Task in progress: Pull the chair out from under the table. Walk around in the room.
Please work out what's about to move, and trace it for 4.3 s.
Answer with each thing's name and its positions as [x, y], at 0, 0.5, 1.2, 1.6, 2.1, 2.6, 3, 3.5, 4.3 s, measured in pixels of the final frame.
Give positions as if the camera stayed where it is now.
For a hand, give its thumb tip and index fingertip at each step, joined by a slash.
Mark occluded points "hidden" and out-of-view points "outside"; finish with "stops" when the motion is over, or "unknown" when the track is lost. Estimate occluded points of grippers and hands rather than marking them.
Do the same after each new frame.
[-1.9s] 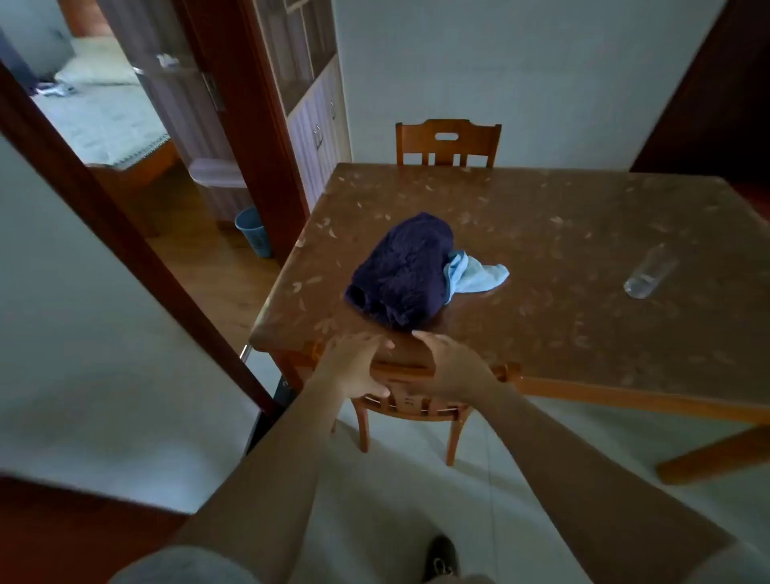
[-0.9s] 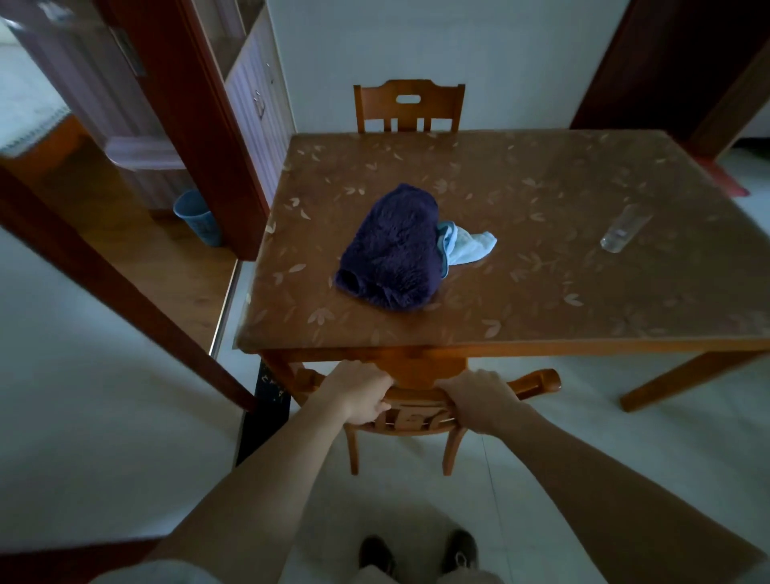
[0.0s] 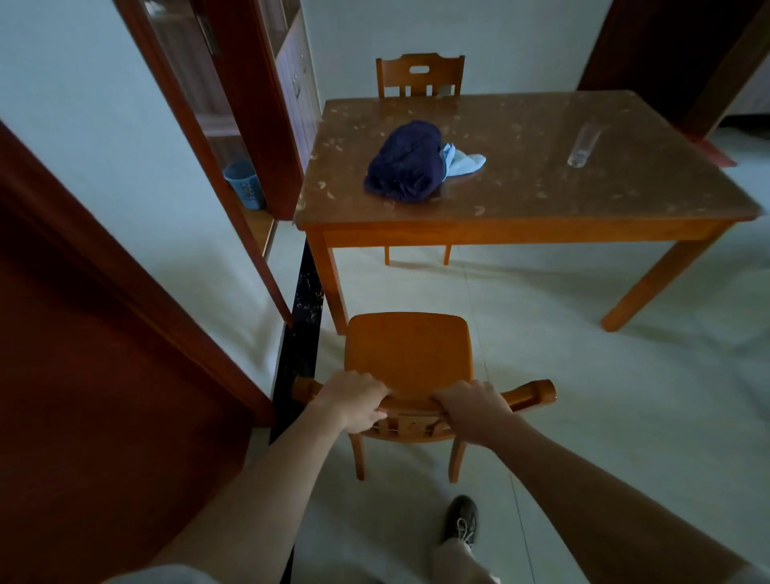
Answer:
wooden slat-back chair: [409, 385] [404, 472] [397, 523] [397, 536] [409, 525] [409, 525] [409, 525] [409, 525] hidden
left hand: [391, 408]/[390, 399] [380, 550]/[379, 528] outside outside outside unknown
right hand: [437, 411]/[430, 401] [438, 550]/[428, 535] outside outside outside unknown

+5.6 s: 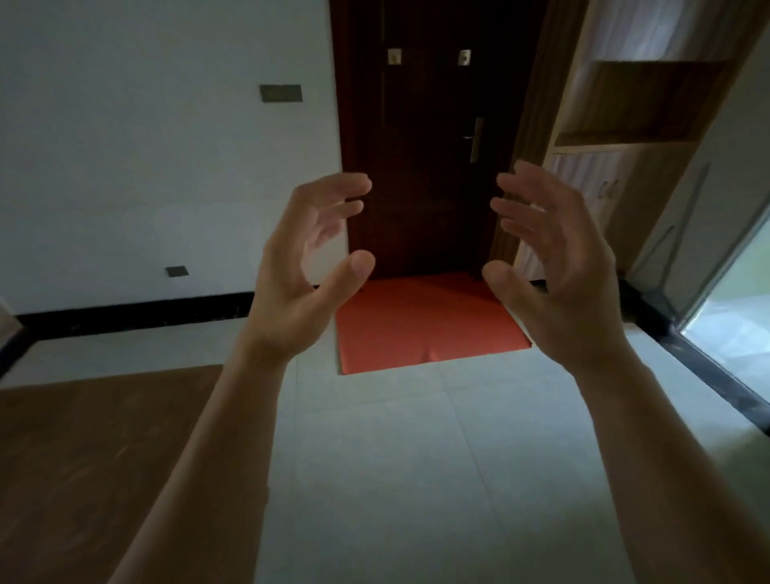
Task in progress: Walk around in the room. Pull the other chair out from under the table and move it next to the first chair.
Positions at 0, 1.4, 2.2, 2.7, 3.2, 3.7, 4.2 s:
left hand: [369, 234]/[357, 179] [142, 111]/[117, 104] outside outside outside outside outside
right hand: [483, 253]/[512, 177] [161, 123]/[148, 101] outside outside outside outside outside

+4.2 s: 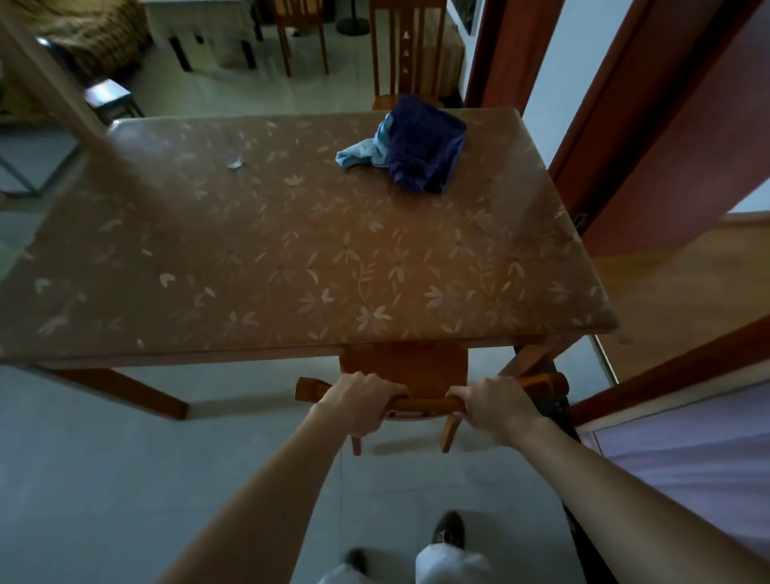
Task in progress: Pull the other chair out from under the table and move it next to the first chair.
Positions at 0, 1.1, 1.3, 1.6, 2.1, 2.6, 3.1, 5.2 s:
wooden slat-back chair: [411, 388] outside outside outside outside outside outside outside
left hand: [385, 401]/[403, 398] outside outside outside outside outside outside outside
right hand: [450, 407]/[447, 397] outside outside outside outside outside outside outside

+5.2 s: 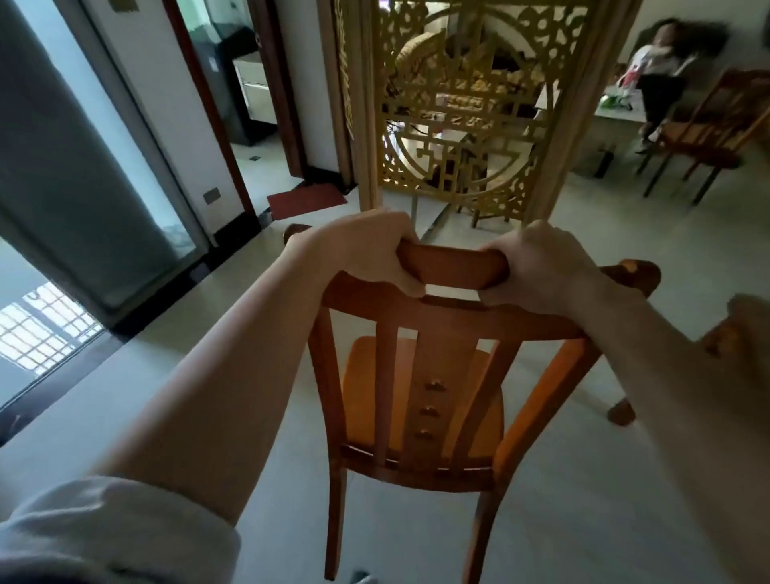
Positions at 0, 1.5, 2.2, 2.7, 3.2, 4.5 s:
wooden slat-back chair: [427, 403] [602, 181] [694, 173] [739, 158] outside outside
left hand: [416, 282]/[412, 255] [639, 151]/[635, 146] [731, 147]/[731, 138] outside outside outside
right hand: [473, 293]/[464, 264] [663, 156]/[672, 146] [758, 154]/[767, 151] outside outside outside

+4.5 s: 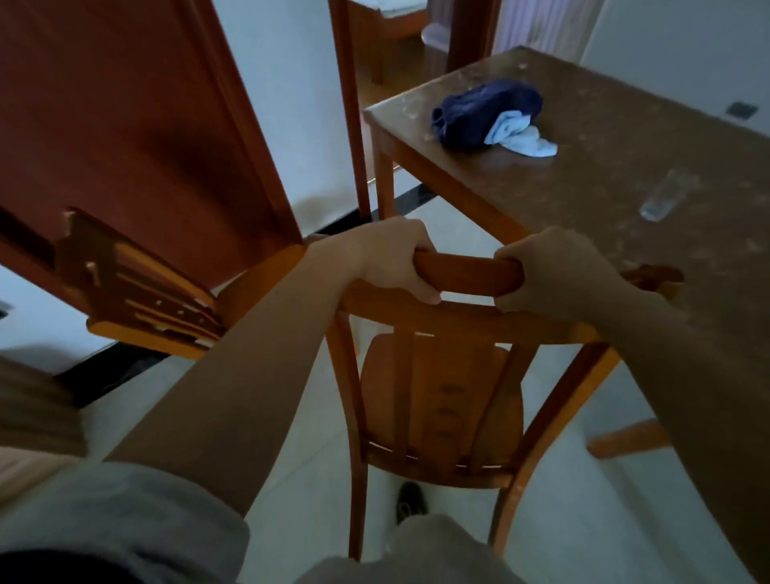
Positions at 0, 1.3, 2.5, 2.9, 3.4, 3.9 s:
wooden slat-back chair: [445, 403] [254, 349] [171, 427] [191, 407] [184, 399] [172, 394]
left hand: [442, 292]/[439, 274] [291, 293]/[314, 282] [114, 465]/[127, 457] [141, 440]/[155, 435] [139, 430]/[152, 426] [123, 427]/[143, 419]
right hand: [483, 294]/[482, 270] [315, 313]/[324, 305] [135, 506]/[137, 503] [159, 484]/[159, 475] [150, 468]/[155, 458] [137, 465]/[142, 453]

